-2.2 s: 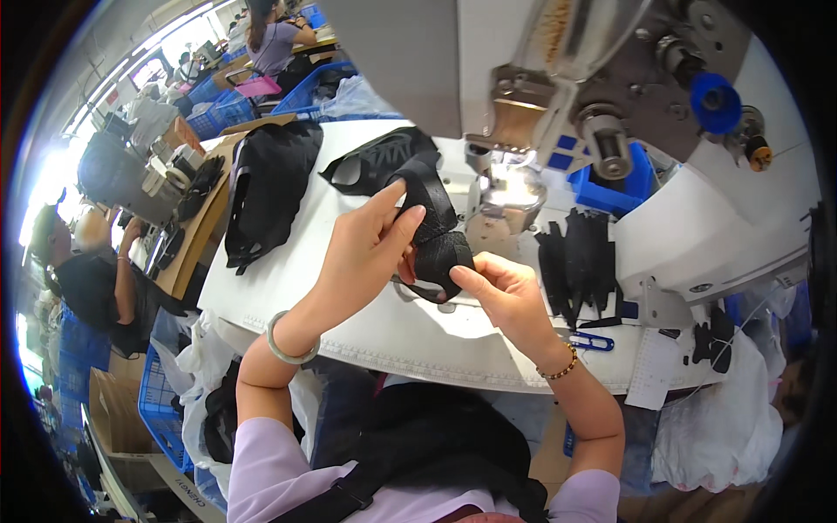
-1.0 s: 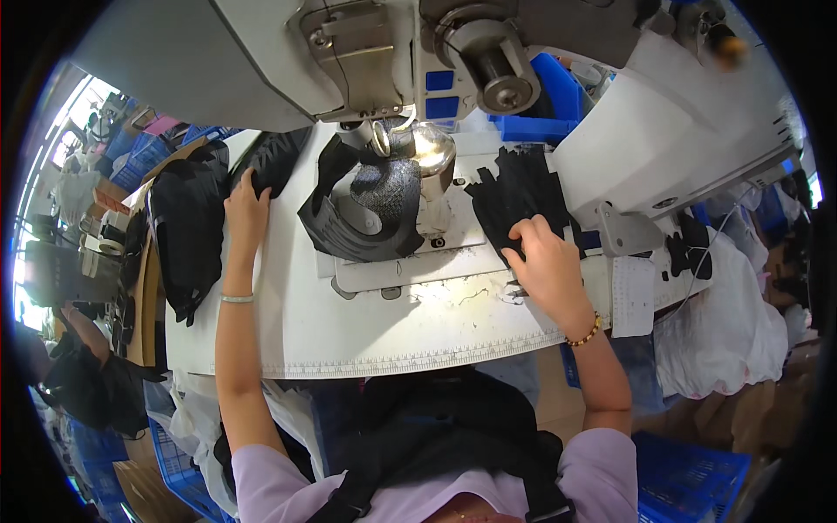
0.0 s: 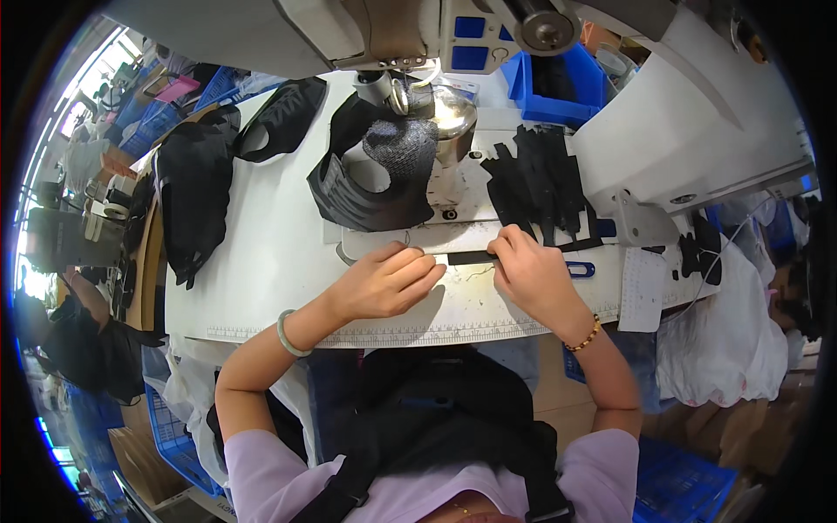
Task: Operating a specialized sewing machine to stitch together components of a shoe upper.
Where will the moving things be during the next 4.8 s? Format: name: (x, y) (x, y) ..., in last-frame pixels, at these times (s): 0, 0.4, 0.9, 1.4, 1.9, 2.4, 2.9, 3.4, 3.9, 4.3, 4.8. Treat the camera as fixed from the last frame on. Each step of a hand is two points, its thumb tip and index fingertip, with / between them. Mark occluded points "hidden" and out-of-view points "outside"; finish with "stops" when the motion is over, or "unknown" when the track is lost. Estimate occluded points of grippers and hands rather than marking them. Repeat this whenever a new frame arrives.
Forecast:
narrow black webbing strip: (472, 258) (473, 256) (474, 239) (467, 235) (469, 253) (467, 251) (405, 132) (410, 140) (412, 136) (413, 133) (414, 129)
left hand: (423, 283)/(440, 265) (447, 269)/(468, 242) (468, 249)/(476, 229) (461, 242)/(464, 229) (452, 246)/(451, 245) (445, 249)/(444, 250) (366, 127)/(369, 143) (387, 130)/(382, 149) (394, 133)/(384, 142) (392, 133)/(396, 130) (392, 124)/(399, 131)
right hand: (500, 260)/(502, 251) (488, 264)/(479, 261) (482, 250)/(483, 240) (469, 243)/(481, 236) (485, 256)/(484, 227) (464, 269)/(459, 240) (431, 156)/(451, 152) (431, 175)/(427, 139) stops

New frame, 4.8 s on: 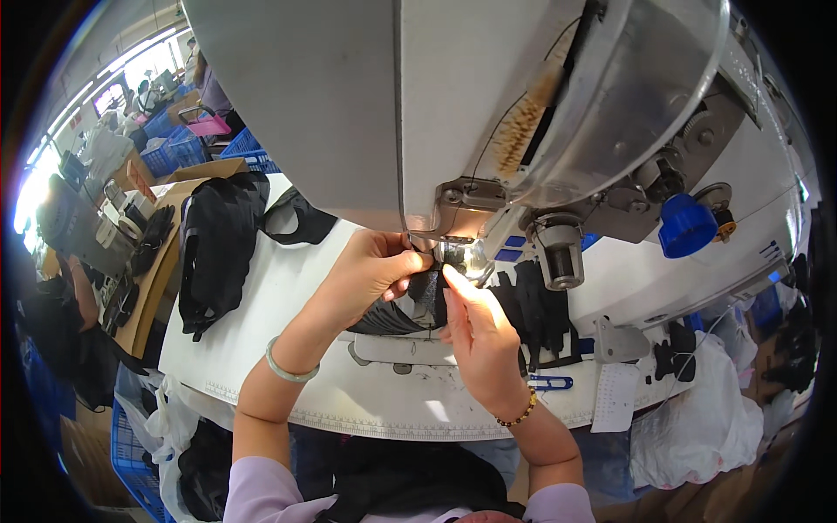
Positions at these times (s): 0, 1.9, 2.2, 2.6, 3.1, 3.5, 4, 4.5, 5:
black shoe upper: (408, 298) (414, 303) (319, 360) (290, 348) (288, 354) (282, 346) (207, 304) (216, 252) (216, 252)
black shoe upper: (298, 220) (298, 220) (298, 220) (298, 220) (298, 220) (298, 220) (298, 220) (309, 207) (366, 281)
narrow black webbing strip: (438, 260) hidden hidden (313, 325) (323, 374) (322, 362) (235, 390) hidden hidden
left hand: (424, 256)/(428, 262) (436, 232)/(444, 238) (338, 345)/(352, 323) (280, 353)/(283, 287) (296, 348)/(290, 302) (284, 365)/(267, 336) (175, 321)/(175, 303) (272, 236)/(273, 219) (367, 262)/(367, 260)
right hand: (444, 306)/(448, 273) (477, 309)/(474, 301) (391, 347)/(378, 274) (318, 351)/(310, 328) (358, 388)/(327, 381) (328, 376)/(327, 361) (264, 403)/(244, 386) (267, 356)/(252, 340) (389, 332)/(386, 310)

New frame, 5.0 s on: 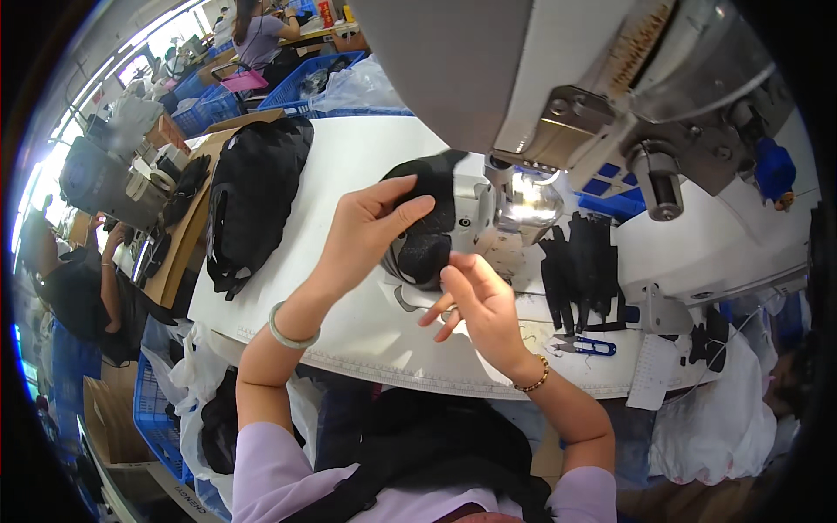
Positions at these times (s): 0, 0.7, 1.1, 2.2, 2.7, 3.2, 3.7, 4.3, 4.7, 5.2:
black shoe upper: (421, 222) (466, 228) (479, 231) (479, 231) (479, 231) (479, 231) (479, 231) (479, 231) (474, 236) (469, 239)
narrow black webbing strip: hidden hidden hidden (531, 311) (526, 306) (524, 328) (517, 311) (502, 215) stops
left hand: (428, 199)/(425, 200) (468, 164)/(472, 175) (477, 342)/(480, 337) (526, 314)/(533, 299) (517, 311)/(524, 303) (520, 331)/(517, 331) (503, 309)/(498, 307) (481, 213)/(474, 220) (480, 211)/(472, 220) (493, 212)/(479, 219)
right hand: (446, 276)/(442, 254) (537, 248)/(530, 245) (548, 307)/(558, 294) (539, 316)/(541, 308) (529, 313)/(545, 305) (539, 334)/(546, 304) (524, 328)/(533, 299) (512, 254)/(526, 237) (510, 257)/(513, 224) (509, 260)/(515, 225)

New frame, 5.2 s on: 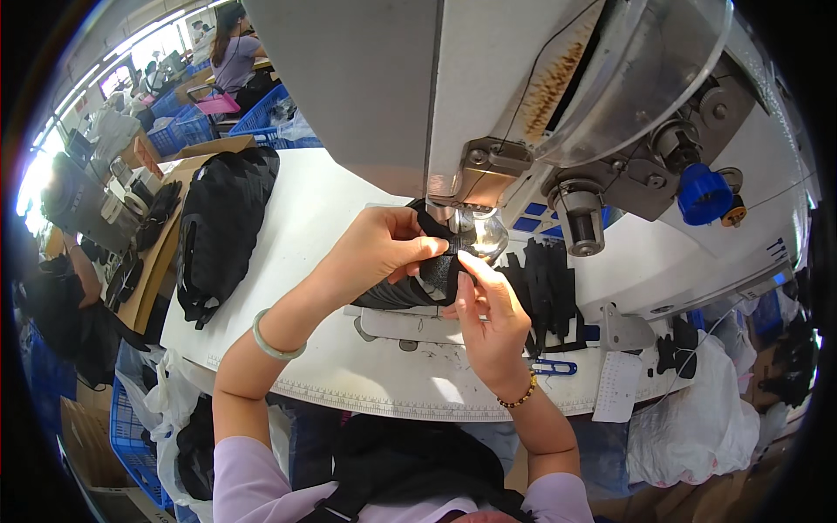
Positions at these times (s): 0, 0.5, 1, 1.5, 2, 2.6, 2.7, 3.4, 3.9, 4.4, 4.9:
black shoe upper: (413, 272) (407, 273) (405, 273) (403, 281) (412, 287) (402, 282) (401, 280) (297, 300) (309, 309) (299, 311) (204, 253)
narrow black webbing strip: (450, 245) (451, 233) (449, 236) hidden hidden hidden hidden (304, 285) (327, 317) hidden hidden
left hand: (440, 244)/(428, 251) (442, 228)/(441, 232) (437, 229)/(442, 229) (433, 212)/(436, 219) (433, 227)/(437, 234) (427, 206)/(433, 217) (430, 212)/(433, 220) (290, 296)/(295, 263) (308, 319)/(307, 287) (259, 305)/(287, 303) (180, 273)/(163, 254)
right hand: (458, 289)/(461, 256) (454, 282)/(461, 247) (455, 282)/(463, 249) (460, 278)/(478, 268) (463, 279)/(485, 279) (470, 287)/(493, 281) (463, 290)/(483, 280) (317, 309)/(310, 294) (344, 350)/(330, 343) (316, 390)/(295, 380) (226, 337)/(215, 325)

